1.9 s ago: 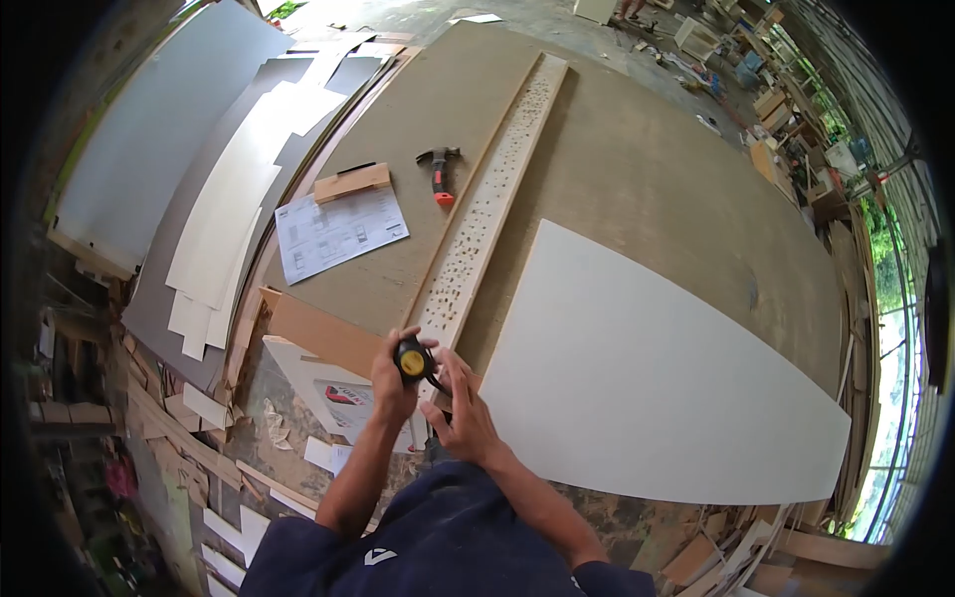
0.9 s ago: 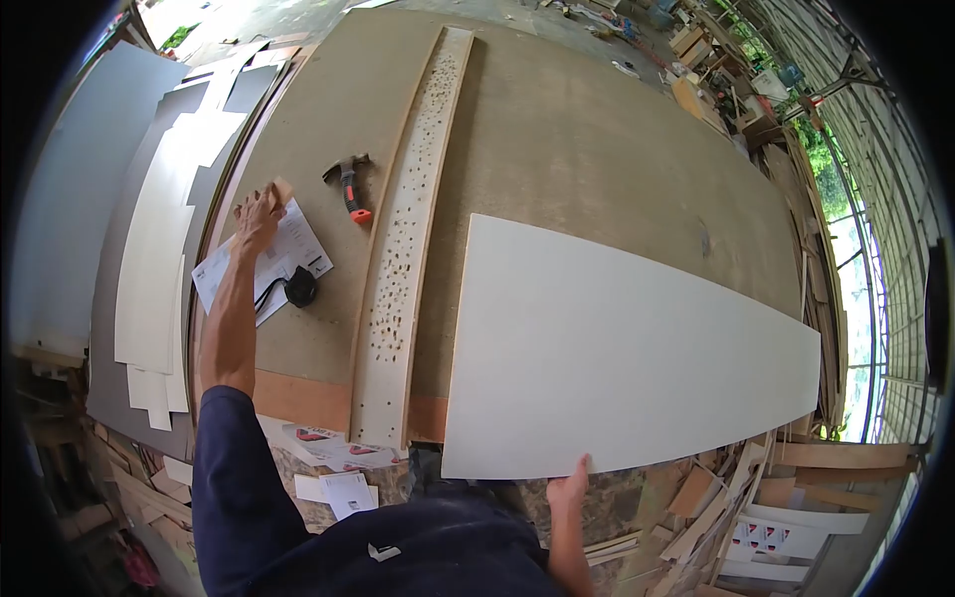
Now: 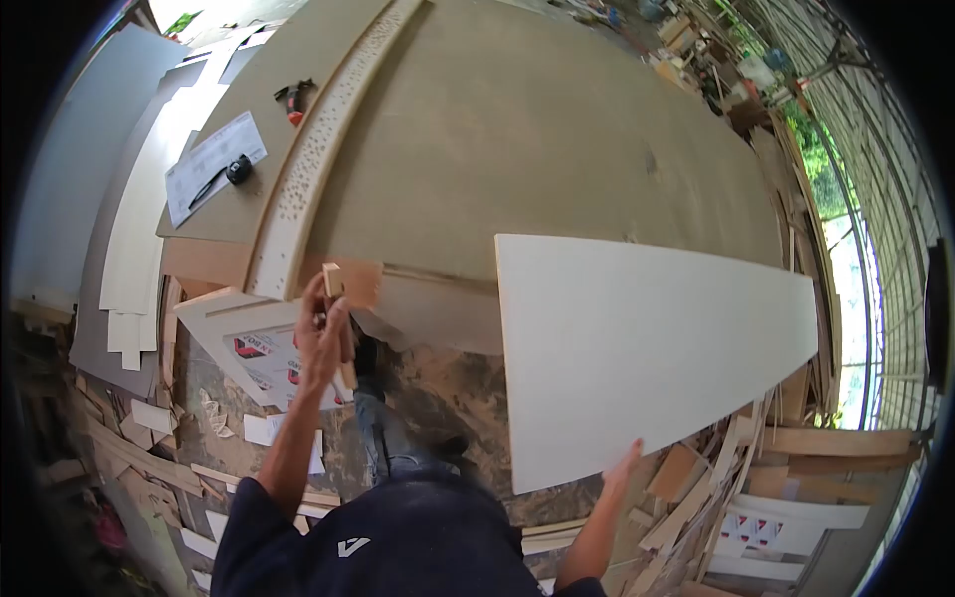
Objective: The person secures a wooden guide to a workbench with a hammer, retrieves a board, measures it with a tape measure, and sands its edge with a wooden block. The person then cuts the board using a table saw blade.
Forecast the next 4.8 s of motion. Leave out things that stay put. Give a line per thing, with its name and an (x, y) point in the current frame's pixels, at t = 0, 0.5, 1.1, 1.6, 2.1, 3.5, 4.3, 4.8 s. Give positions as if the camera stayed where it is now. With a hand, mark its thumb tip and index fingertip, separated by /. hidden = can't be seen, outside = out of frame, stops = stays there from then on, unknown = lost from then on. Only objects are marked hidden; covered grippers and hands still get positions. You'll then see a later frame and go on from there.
large white laminated board: (657, 343) (682, 378) (690, 373) (709, 361) (694, 362) (684, 361) stops
wooden sanding block: (339, 321) (536, 433) (612, 439) (616, 421) (606, 357) (611, 328) (619, 372) (615, 338)
left hand: (340, 302)/(329, 279) (539, 408)/(541, 410) (609, 412)/(615, 428) (616, 400)/(607, 393) (606, 340)/(587, 326) (615, 335)/(596, 314) (620, 373)/(603, 350) (619, 327)/(599, 305)
right hand: (640, 438)/(625, 430) (678, 460)/(663, 452) (689, 452)/(675, 453) (725, 408)/(731, 407) (667, 291)/(681, 275) (668, 289)/(681, 272) (664, 292)/(673, 271) (664, 291)/(672, 271)

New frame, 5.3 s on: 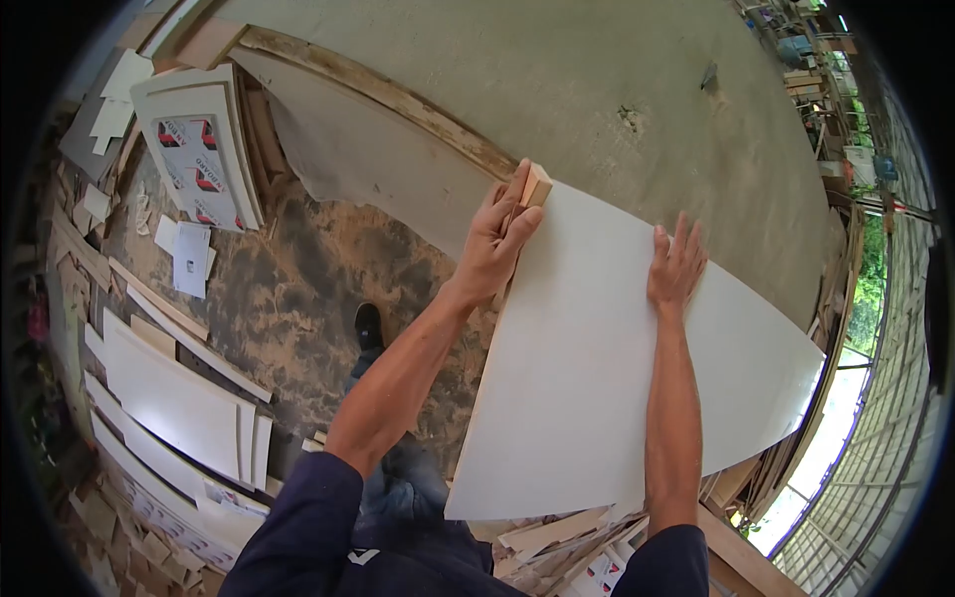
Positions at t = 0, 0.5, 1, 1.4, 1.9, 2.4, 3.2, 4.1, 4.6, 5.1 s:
wooden sanding block: (525, 212) (522, 225) (499, 298) (516, 237) (505, 214) (464, 394) (456, 450) (452, 425) stops
left hand: (538, 222)/(522, 176) (532, 233)/(516, 184) (507, 303)/(497, 249) (533, 242)/(518, 193) (554, 214)/(564, 158) (501, 396)/(501, 349) (465, 455)/(462, 410) (488, 423)/(486, 388) (502, 420)/(503, 382) (494, 428)/(487, 380)

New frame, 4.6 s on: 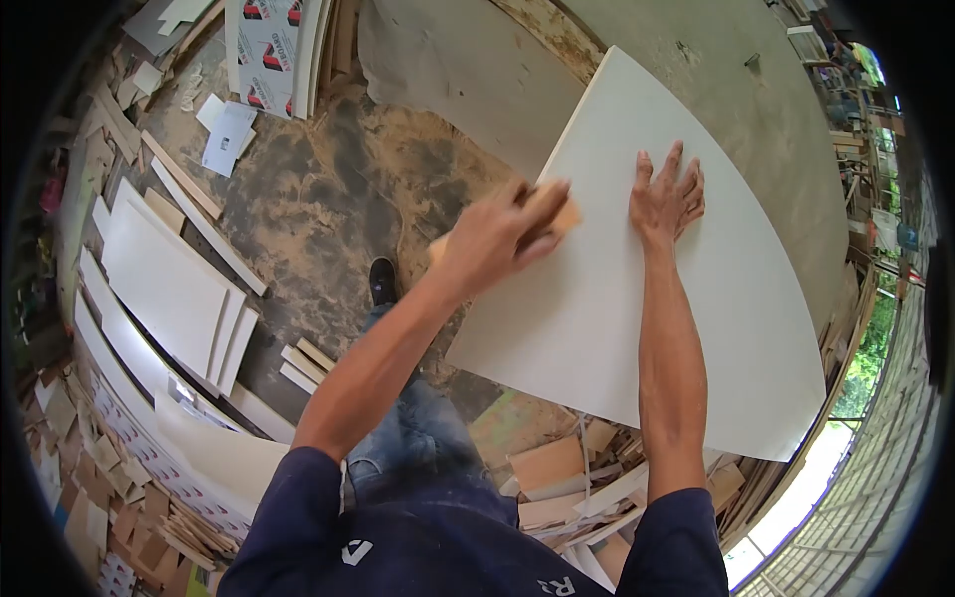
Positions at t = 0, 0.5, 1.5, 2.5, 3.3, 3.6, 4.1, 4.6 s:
wooden sanding block: (507, 234) (501, 234) (520, 202) (520, 213) (487, 280) (493, 260) (491, 259) (499, 252)
left hand: (550, 241)/(563, 185) (542, 241)/(546, 182) (557, 204)/(558, 147) (548, 225)/(547, 169) (512, 297)/(515, 233) (514, 269)/(513, 215) (508, 272)/(509, 220) (518, 266)/(518, 210)

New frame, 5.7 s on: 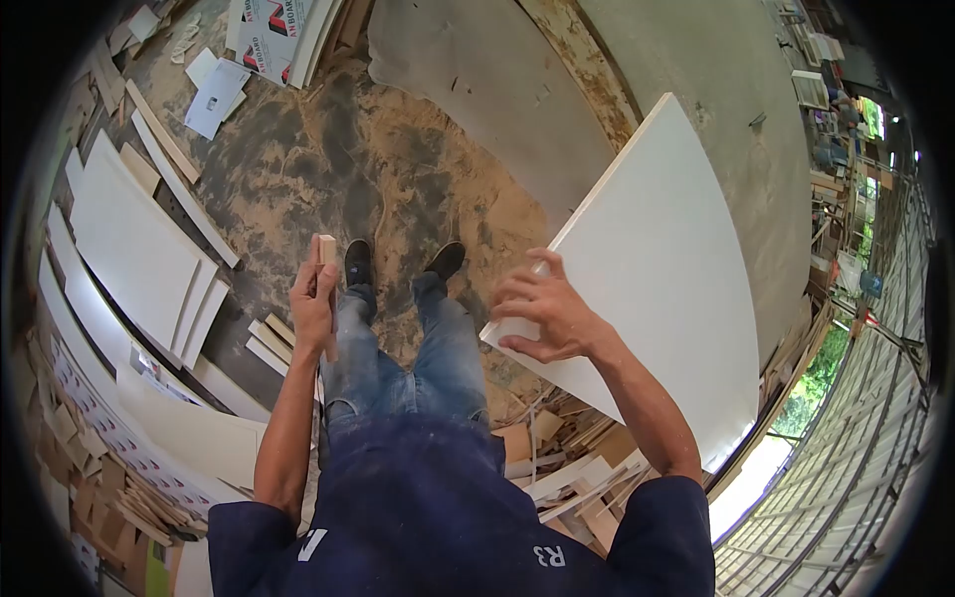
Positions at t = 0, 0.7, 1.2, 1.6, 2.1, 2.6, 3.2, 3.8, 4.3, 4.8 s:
wooden sanding block: (327, 284) (467, 348) (488, 303) (565, 216) (512, 274) (478, 321) (517, 280) (474, 330) (484, 314) (520, 276)
left hand: (332, 268)/(324, 245) (503, 355)/(506, 302) (510, 312)/(528, 261) (580, 232)/(583, 179) (535, 301)/(551, 249) (499, 335)/(507, 284) (543, 293)/(548, 238) (501, 344)/(508, 288) (504, 333)/(512, 279) (544, 287)/(547, 235)
right hand: (504, 338)/(500, 316) (643, 230)/(663, 213) (645, 237)/(663, 220) (639, 232)/(664, 218) stops

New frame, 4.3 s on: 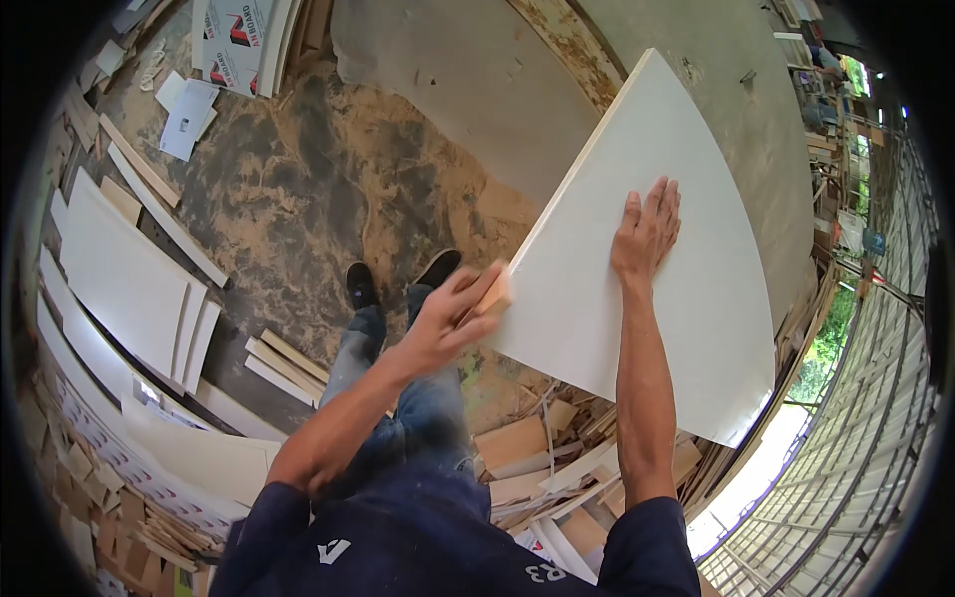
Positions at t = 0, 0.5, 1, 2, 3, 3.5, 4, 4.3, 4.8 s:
wooden sanding block: (472, 307) (504, 272) (531, 227) (585, 182) (333, 366) (289, 375) (260, 401) (267, 393) (547, 282)
left hand: (496, 328)/(499, 265) (536, 271)/(533, 211) (559, 225)/(553, 172) (588, 185)/(576, 139) (344, 347)/(332, 316) (291, 347)/(275, 321) (267, 366)/(247, 344) (274, 360)/(255, 333) (522, 291)/(514, 229)

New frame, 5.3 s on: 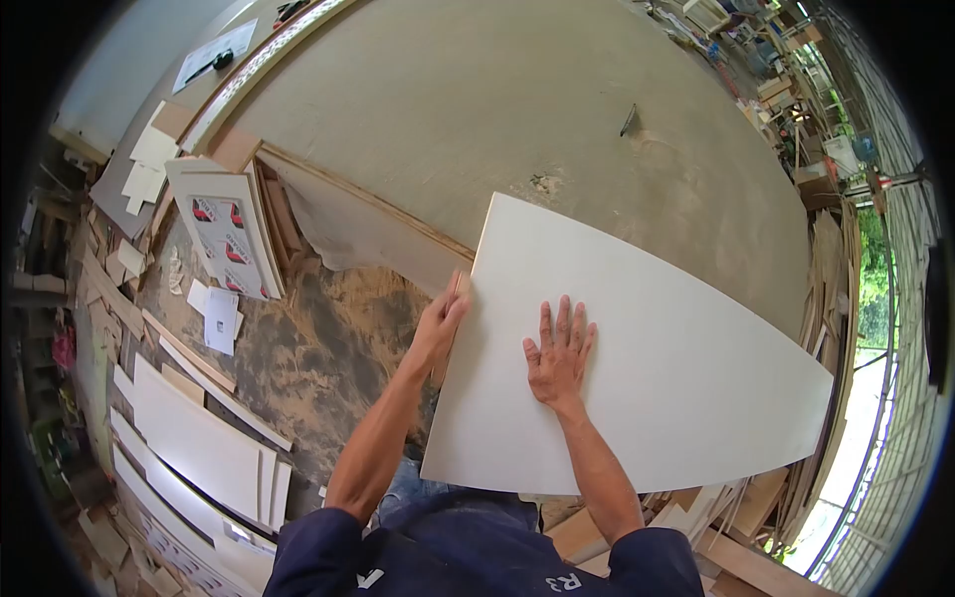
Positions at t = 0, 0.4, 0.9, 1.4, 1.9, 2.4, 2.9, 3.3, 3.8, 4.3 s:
large white laminated board: (627, 370) (627, 370) (627, 370) (627, 370) (627, 370) (659, 383) (649, 375) (646, 358) (618, 352) (553, 314)
wooden sanding block: (452, 316) (343, 420) (202, 366) (154, 222) (196, 83) (197, 71) stops
left hand: (472, 290)/(472, 289) (360, 408)/(358, 387) (207, 344)/(204, 330) (165, 214)/(159, 205) (203, 95)/(211, 70) (210, 91)/(212, 69) (403, 364)/(410, 357) (415, 433)/(437, 427) (402, 387)/(412, 385) (265, 292)/(272, 302)
right hand: (530, 338)/(549, 302) (485, 337)/(525, 299) (480, 280)/(499, 249) (508, 203)/(518, 200) (496, 213)/(498, 215) (466, 471)/(468, 475) (557, 471)/(558, 463) (578, 476)/(578, 463) (517, 466)/(528, 458) (583, 488)/(575, 464)

